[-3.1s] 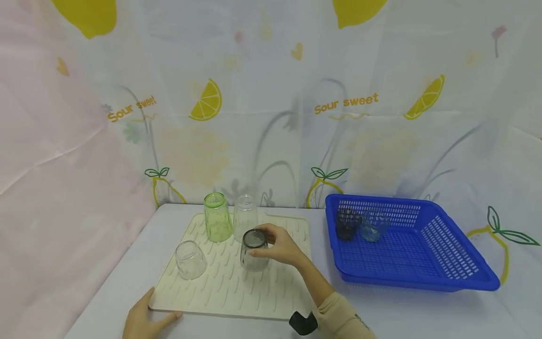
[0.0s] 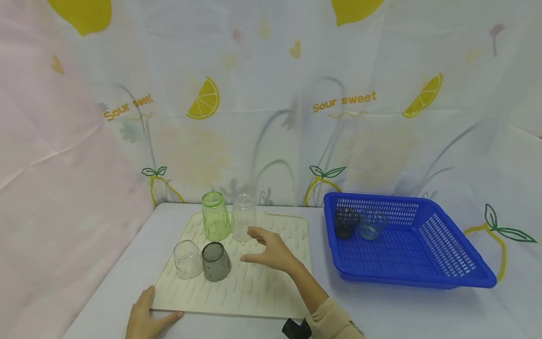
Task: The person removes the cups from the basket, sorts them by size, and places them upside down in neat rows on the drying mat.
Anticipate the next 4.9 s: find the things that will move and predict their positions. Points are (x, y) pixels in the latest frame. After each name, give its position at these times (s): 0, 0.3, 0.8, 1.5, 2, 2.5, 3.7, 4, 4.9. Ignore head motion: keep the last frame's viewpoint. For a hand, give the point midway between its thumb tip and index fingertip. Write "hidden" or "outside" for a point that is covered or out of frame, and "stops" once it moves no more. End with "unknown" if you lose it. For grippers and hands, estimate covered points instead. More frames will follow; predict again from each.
right hand: (239, 244) (253, 235) (289, 226) (332, 213) (360, 204) (373, 197) (369, 221) (370, 223) (377, 208)

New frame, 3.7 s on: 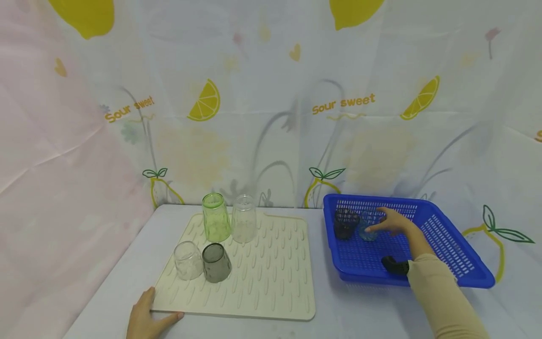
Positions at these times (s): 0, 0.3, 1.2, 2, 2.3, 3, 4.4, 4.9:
short pale green glass: (371, 226) (371, 227) (376, 217) (371, 214) (365, 217) (342, 237) (305, 248) (305, 245)
left hand: (161, 304) (162, 303) (154, 276) (195, 248) (225, 243) (283, 241) (299, 248) (298, 245)
right hand: (369, 221) (369, 224) (376, 209) (371, 208) (365, 211) (337, 232) (300, 247) (294, 258)

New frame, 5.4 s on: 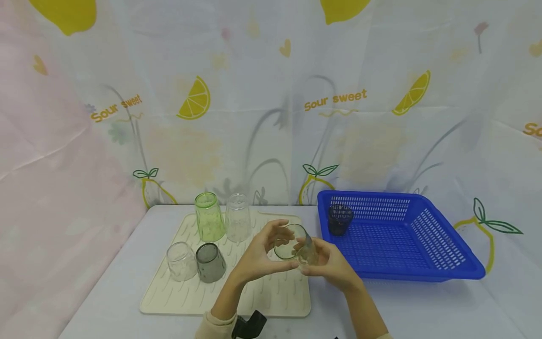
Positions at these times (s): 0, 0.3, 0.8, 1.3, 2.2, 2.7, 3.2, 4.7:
short pale green glass: (295, 245) (301, 246) (303, 246) (301, 247) (298, 245) (295, 245) (291, 247) (274, 252)
left hand: (288, 243) (287, 245) (290, 252) (296, 263) (284, 262) (257, 275) (212, 296) (153, 297)
right hand: (294, 258) (301, 252) (308, 241) (299, 237) (290, 238) (287, 237) (282, 239) (264, 243)

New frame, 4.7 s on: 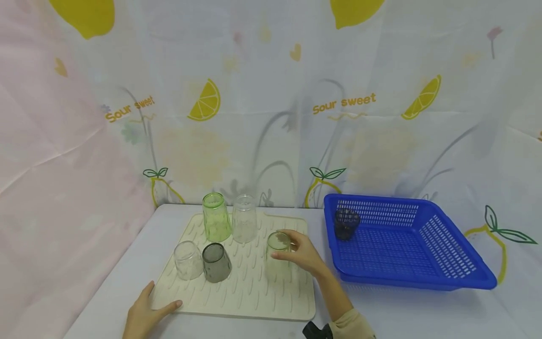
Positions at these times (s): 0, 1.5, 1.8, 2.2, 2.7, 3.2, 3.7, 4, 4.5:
short pale green glass: (279, 253) (245, 263) stops
right hand: (269, 244) (235, 256) (232, 257) (235, 259) (250, 251) (292, 222) (322, 207) (335, 203) (351, 202)

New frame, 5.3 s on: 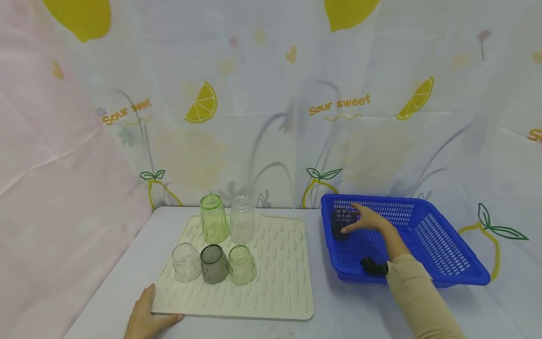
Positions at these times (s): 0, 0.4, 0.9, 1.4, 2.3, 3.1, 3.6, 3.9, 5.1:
short amber glass: (343, 224) (342, 225) (342, 227) (346, 221) (350, 221) (335, 237) (311, 246) (305, 246) (302, 247)
left hand: (161, 302) (160, 302) (161, 302) (160, 301) (150, 270) (239, 249) (279, 246) (293, 249) (299, 246)
right hand: (342, 218) (341, 221) (340, 223) (342, 215) (348, 216) (332, 232) (307, 241) (301, 244) (291, 262)

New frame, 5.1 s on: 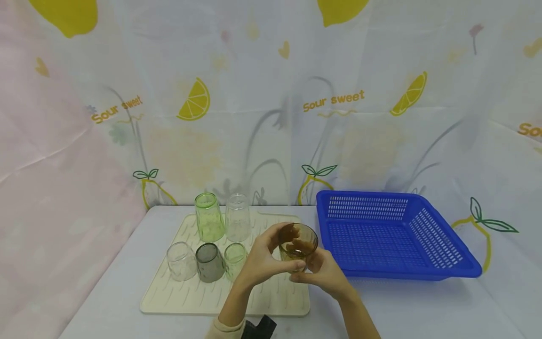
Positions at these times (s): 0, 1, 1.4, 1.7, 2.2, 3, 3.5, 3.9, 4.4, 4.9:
short amber glass: (297, 245) (303, 250) (306, 251) (306, 253) (302, 255) (289, 250) (276, 253) (266, 259) (264, 265) (266, 265)
left hand: (295, 243) (288, 248) (292, 256) (298, 265) (300, 268) (250, 280) (193, 285) (159, 288) (167, 287) (167, 290)
right hand: (287, 259) (306, 256) (312, 247) (308, 243) (297, 247) (284, 242) (270, 245) (259, 251) (254, 258) (258, 258)

